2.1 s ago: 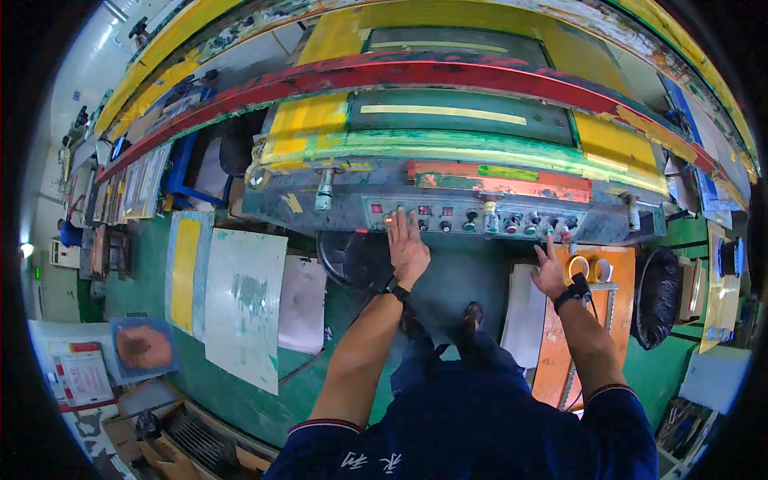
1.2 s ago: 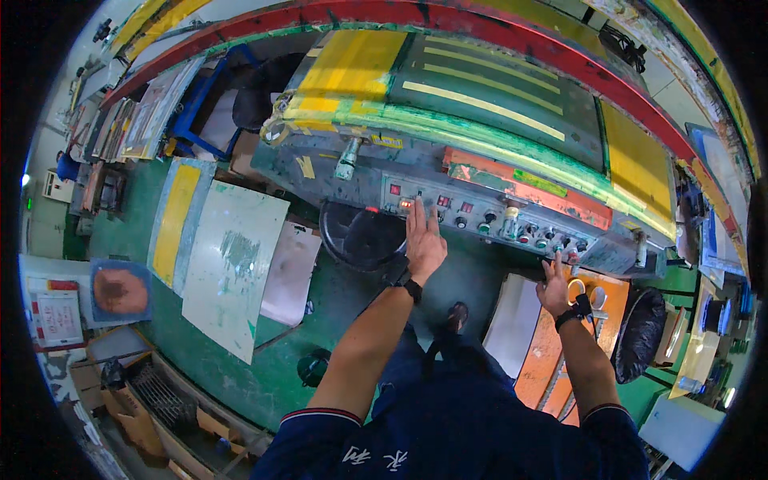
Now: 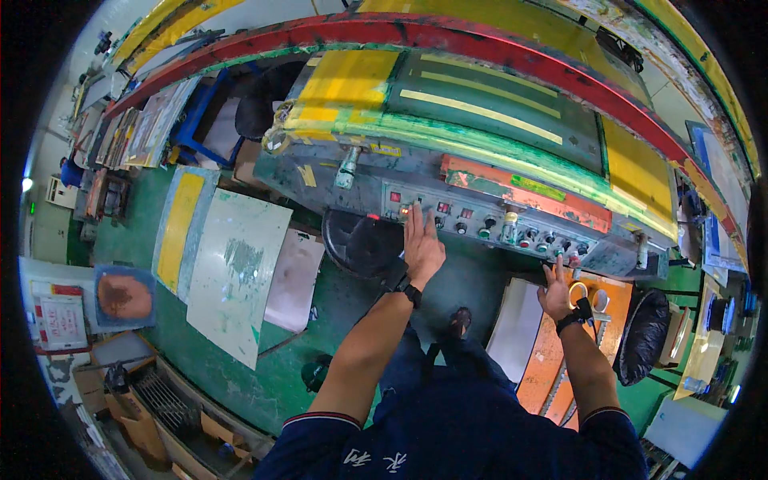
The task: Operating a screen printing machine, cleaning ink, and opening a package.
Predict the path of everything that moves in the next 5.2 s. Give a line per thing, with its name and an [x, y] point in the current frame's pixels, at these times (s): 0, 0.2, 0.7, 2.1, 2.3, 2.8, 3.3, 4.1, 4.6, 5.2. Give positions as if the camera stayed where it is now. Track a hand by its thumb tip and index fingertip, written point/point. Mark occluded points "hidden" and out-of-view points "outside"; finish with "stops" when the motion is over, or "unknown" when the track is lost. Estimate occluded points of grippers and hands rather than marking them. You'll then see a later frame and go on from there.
left hand: [438, 241]/[429, 213] [438, 236]/[430, 206] [432, 258]/[425, 229] [340, 340]/[335, 328] [338, 341]/[337, 332] [337, 336]/[340, 332] [333, 349]/[335, 348] [332, 355]/[332, 354] [326, 361]/[326, 359] [370, 425]/[368, 421]
right hand: [545, 290]/[547, 265] [544, 289]/[547, 266] [543, 289]/[546, 266] [537, 287]/[543, 267] [539, 286]/[546, 267] [575, 267]/[580, 268] [572, 255]/[579, 257] [574, 255]/[580, 253] [534, 300]/[539, 297] [491, 297]/[494, 289]

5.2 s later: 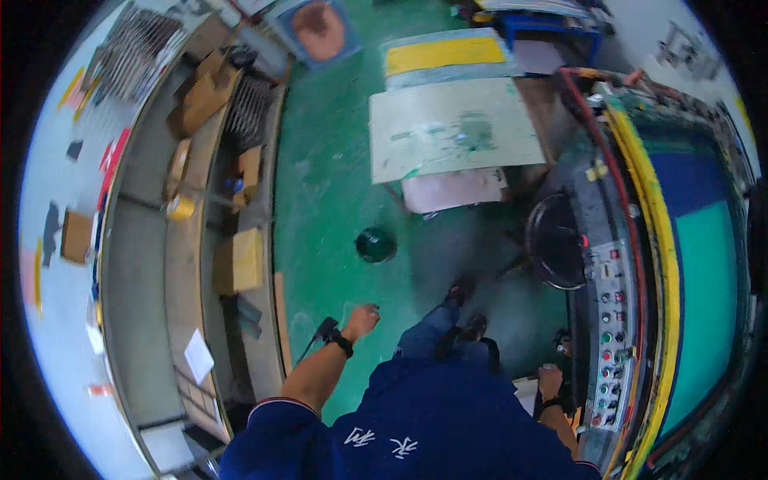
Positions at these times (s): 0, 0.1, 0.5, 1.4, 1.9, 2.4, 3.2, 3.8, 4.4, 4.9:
tan paper-wrapped package: [240, 262] [240, 262] [240, 262] [240, 262] [240, 262] [240, 262] [241, 258] [239, 256] [225, 224] [245, 107]
left hand: [376, 320]/[377, 316] [362, 352]/[362, 348] [352, 398]/[351, 392] [282, 390]/[287, 388] [237, 310]/[240, 309] [249, 304]/[252, 306] [241, 287]/[247, 284] [241, 296]/[247, 296] [217, 263]/[229, 265] [237, 148]/[249, 154]
right hand: [540, 367]/[545, 367] [540, 367]/[547, 365] [522, 317]/[525, 321] [332, 247]/[336, 243] [278, 231]/[284, 224] [282, 202]/[286, 197] [246, 242]/[252, 241] [248, 237]/[255, 241] [252, 214]/[257, 222] [265, 120]/[281, 117]

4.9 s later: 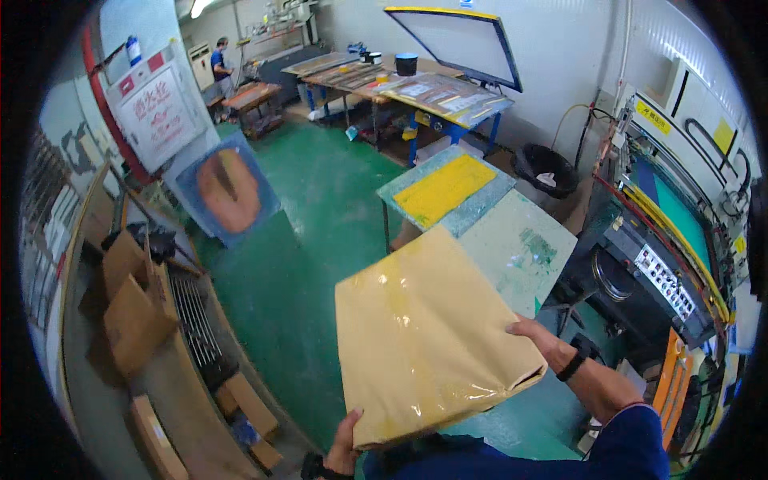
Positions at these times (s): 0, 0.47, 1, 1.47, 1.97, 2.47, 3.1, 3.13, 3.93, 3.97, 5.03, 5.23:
tan paper-wrapped package: [426, 338] [463, 196] [454, 180] [441, 175] [435, 159] [437, 164] [434, 155] [434, 155] [434, 155] [434, 155] [445, 154] [449, 157]
small knife with yellow handle: hidden hidden hidden hidden hidden hidden [366, 74] [366, 74] [369, 80] [371, 79] [439, 158] [444, 163]
left hand: [360, 409]/[370, 405] [407, 206]/[411, 219] [407, 190]/[406, 198] [377, 178]/[379, 182] [334, 164]/[334, 167] [336, 161]/[336, 164] [356, 86]/[356, 86] [357, 84]/[358, 84] [371, 82]/[373, 81] [372, 80]/[373, 79] [436, 167]/[437, 169] [430, 177]/[428, 180]
right hand: [511, 332]/[493, 322] [517, 256]/[507, 255] [457, 258]/[463, 257] [424, 224]/[442, 227] [419, 201]/[437, 210] [427, 215]/[433, 222] [390, 210]/[392, 212] [390, 208]/[391, 210] [348, 151]/[348, 158] [348, 152]/[348, 159] [416, 176]/[431, 173] [424, 177]/[436, 177]

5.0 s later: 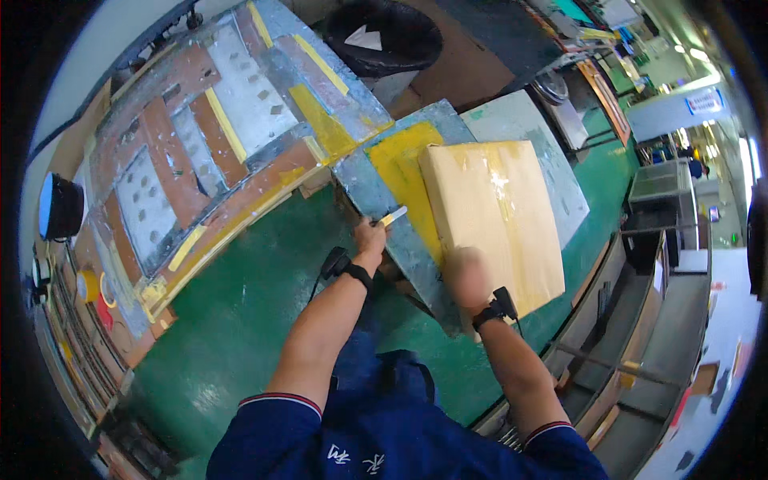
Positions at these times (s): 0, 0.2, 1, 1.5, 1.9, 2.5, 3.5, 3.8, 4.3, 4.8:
tan paper-wrapped package: [496, 228] [496, 222] [494, 219] [496, 217] [499, 220] [500, 224] [504, 225] [501, 225] [522, 236] [524, 258]
small knife with yellow handle: [391, 216] [400, 208] [400, 207] [400, 207] [400, 207] [400, 207] [400, 207] [400, 206] [438, 292] [495, 323]
left hand: [383, 222]/[382, 219] [404, 240]/[399, 242] [458, 254]/[451, 252] [474, 263]/[463, 251] [484, 276]/[480, 265] [490, 286]/[487, 285] [478, 303]/[482, 296] [394, 215]/[385, 210] [434, 293]/[424, 295] [496, 325]/[489, 326]
right hand: [456, 278]/[463, 251] [460, 265]/[464, 243] [470, 251]/[473, 241] [485, 233]/[484, 228] [486, 256]/[475, 255] [522, 243]/[522, 236] [514, 299]/[514, 299] [513, 290]/[512, 285] [508, 299]/[508, 292] [512, 302]/[503, 294]

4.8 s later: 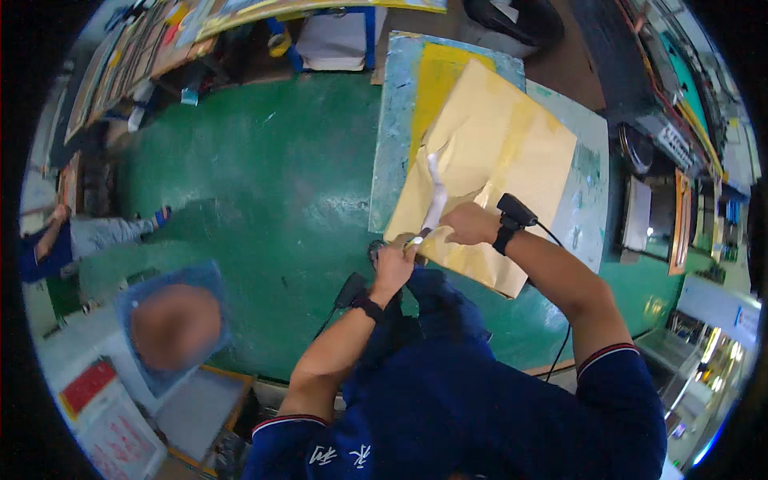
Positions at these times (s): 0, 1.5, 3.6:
tan paper-wrapped package: [486, 178] [478, 191] [478, 195]
small knife with yellow handle: [416, 239] [440, 265] [480, 272]
left hand: [417, 244]/[410, 242] [443, 269]/[440, 267] [477, 278]/[472, 281]
right hand: [450, 240]/[449, 227] [474, 237]/[471, 234] [543, 228]/[541, 220]

